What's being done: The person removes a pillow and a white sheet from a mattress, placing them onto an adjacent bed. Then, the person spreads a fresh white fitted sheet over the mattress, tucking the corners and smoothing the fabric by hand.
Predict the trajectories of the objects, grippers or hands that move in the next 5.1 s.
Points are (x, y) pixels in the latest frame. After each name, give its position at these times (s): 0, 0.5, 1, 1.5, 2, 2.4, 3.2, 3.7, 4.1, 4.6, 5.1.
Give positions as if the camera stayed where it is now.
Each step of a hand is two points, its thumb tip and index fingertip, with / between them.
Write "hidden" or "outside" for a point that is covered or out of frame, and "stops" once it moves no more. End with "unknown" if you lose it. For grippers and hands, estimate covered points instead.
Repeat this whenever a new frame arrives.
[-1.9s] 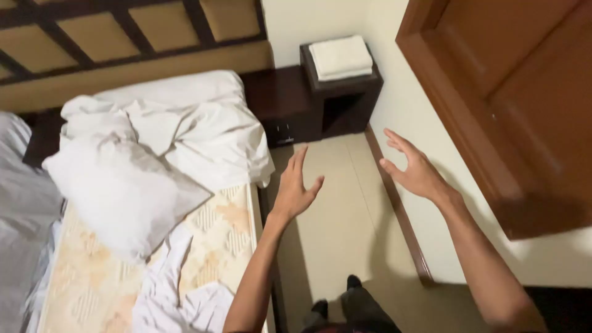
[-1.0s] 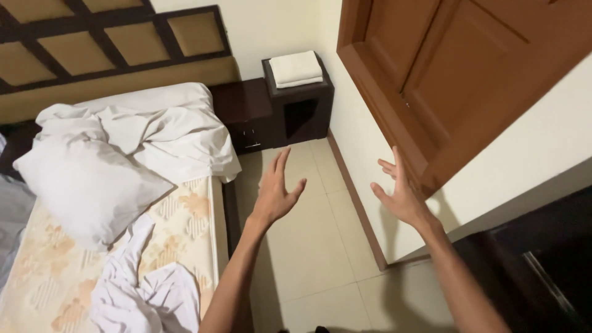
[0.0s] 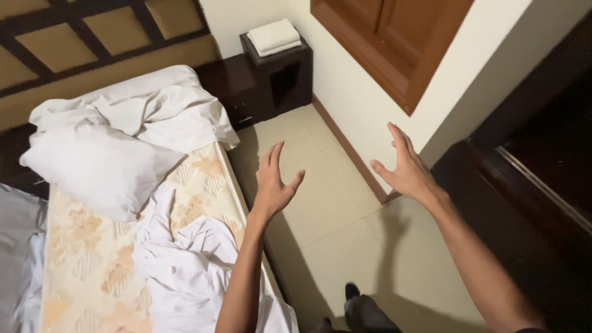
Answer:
left hand: (302, 173)/(281, 141) (335, 201)/(311, 167) (360, 247)/(335, 213) (311, 279)/(287, 246) outside/(231, 297) outside outside outside outside outside outside
right hand: (373, 163)/(392, 123) (402, 188)/(419, 143) (427, 232)/(430, 192) (394, 267)/(410, 215) outside/(381, 277) outside/(380, 318) outside outside outside outside outside

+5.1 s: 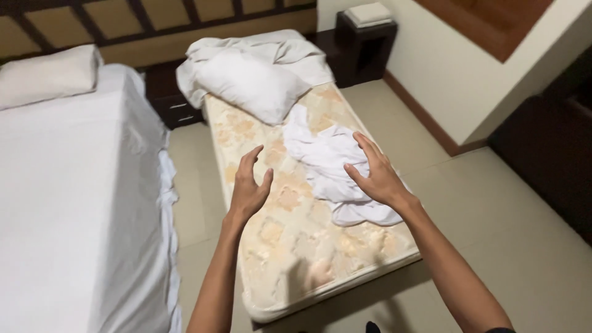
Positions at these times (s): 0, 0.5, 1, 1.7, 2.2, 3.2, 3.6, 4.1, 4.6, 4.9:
left hand: (271, 171)/(261, 147) (230, 192)/(221, 169) (209, 202)/(196, 172) (113, 205)/(97, 175) (130, 179)/(117, 147) (165, 94)/(159, 66) (149, 85)/(147, 58) (168, 97)/(169, 75) (189, 112)/(192, 92) (190, 108)/(197, 92)
right hand: (345, 167)/(356, 134) (306, 183)/(317, 147) (291, 185)/(305, 150) (207, 180)/(222, 144) (212, 158)/(230, 125) (211, 97)/(226, 73) (188, 86)/(204, 63) (201, 95)/(217, 80) (215, 114)/(228, 99) (219, 128)/(232, 106)

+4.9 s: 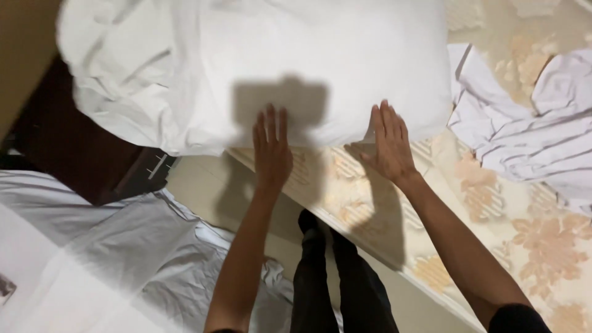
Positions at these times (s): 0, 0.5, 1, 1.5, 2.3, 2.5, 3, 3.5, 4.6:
white pillow: (319, 67) (319, 67) (305, 74) (318, 88) (333, 113) (329, 110) (327, 105) (337, 102) (337, 89)
left hand: (275, 145)/(280, 110) (270, 134)/(280, 110) (279, 135)/(280, 118) (274, 127)/(283, 116) (278, 110)/(282, 95) (276, 100)/(280, 82) (301, 130)/(290, 68) (292, 130)/(281, 58) (295, 118)/(278, 64)
right hand: (362, 156)/(378, 107) (365, 148)/(384, 104) (374, 127)/(384, 97) (401, 114)/(386, 98) (385, 107)/(385, 97) (390, 93)/(395, 82) (390, 85)/(395, 76) (386, 143)/(400, 66) (376, 128)/(400, 69)

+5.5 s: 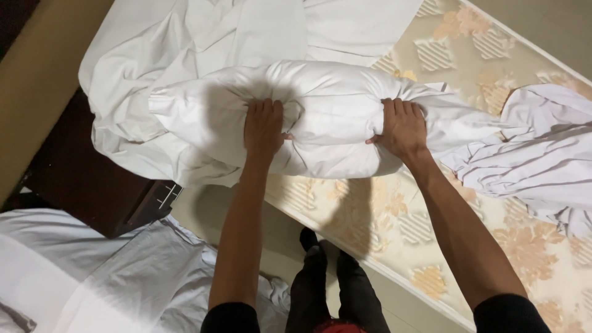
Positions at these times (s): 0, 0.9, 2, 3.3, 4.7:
white pillow: (324, 118) (270, 178) (102, 314) outside outside
left hand: (290, 137)/(277, 110) (219, 180)/(200, 175) (129, 328)/outside (98, 307)/(66, 320) (302, 243)/(286, 218)
right hand: (367, 144)/(385, 101) (330, 135)/(332, 94) (137, 240)/(97, 223) (97, 227)/(71, 212) (411, 231)/(435, 199)

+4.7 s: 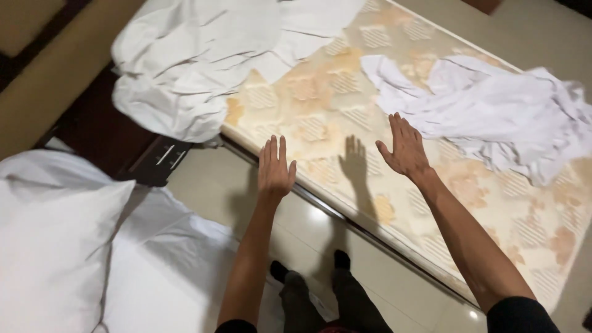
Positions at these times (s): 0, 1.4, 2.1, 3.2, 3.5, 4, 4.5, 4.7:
crumpled white sheet: (495, 111) (495, 111) (489, 98) (518, 128) (518, 128) (510, 130) (502, 130) (505, 130)
left hand: (295, 162)/(281, 138) (466, 139)/(469, 109) (451, 126)/(458, 116) (500, 160)/(496, 114) (489, 164)/(497, 120) (484, 157)/(489, 120) (476, 150)/(486, 120) (482, 155)/(487, 123)
right hand: (379, 143)/(393, 116) (510, 140)/(542, 102) (522, 129)/(531, 108) (515, 153)/(544, 117) (511, 153)/(522, 104) (509, 148)/(516, 111) (512, 148)/(514, 120) (516, 153)/(519, 126)

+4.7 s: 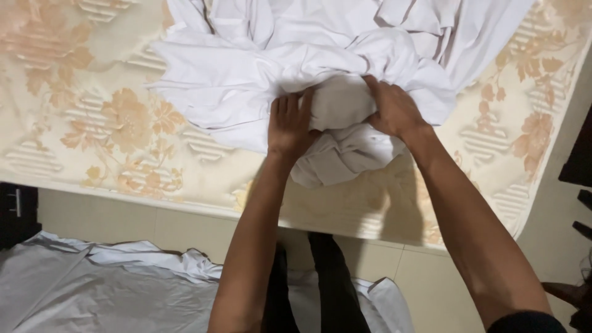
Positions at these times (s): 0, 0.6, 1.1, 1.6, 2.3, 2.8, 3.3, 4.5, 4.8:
crumpled white sheet: (338, 93) (348, 94) (349, 97) (337, 108) (79, 176) hidden hidden outside outside
left hand: (323, 134)/(309, 86) (323, 158)/(334, 81) (315, 141)/(331, 87) (293, 147)/(315, 112) outside unknown
right hand: (369, 121)/(368, 77) (378, 143)/(377, 65) (376, 128)/(375, 74) (375, 131)/(362, 97) (224, 144)/(133, 50) unknown

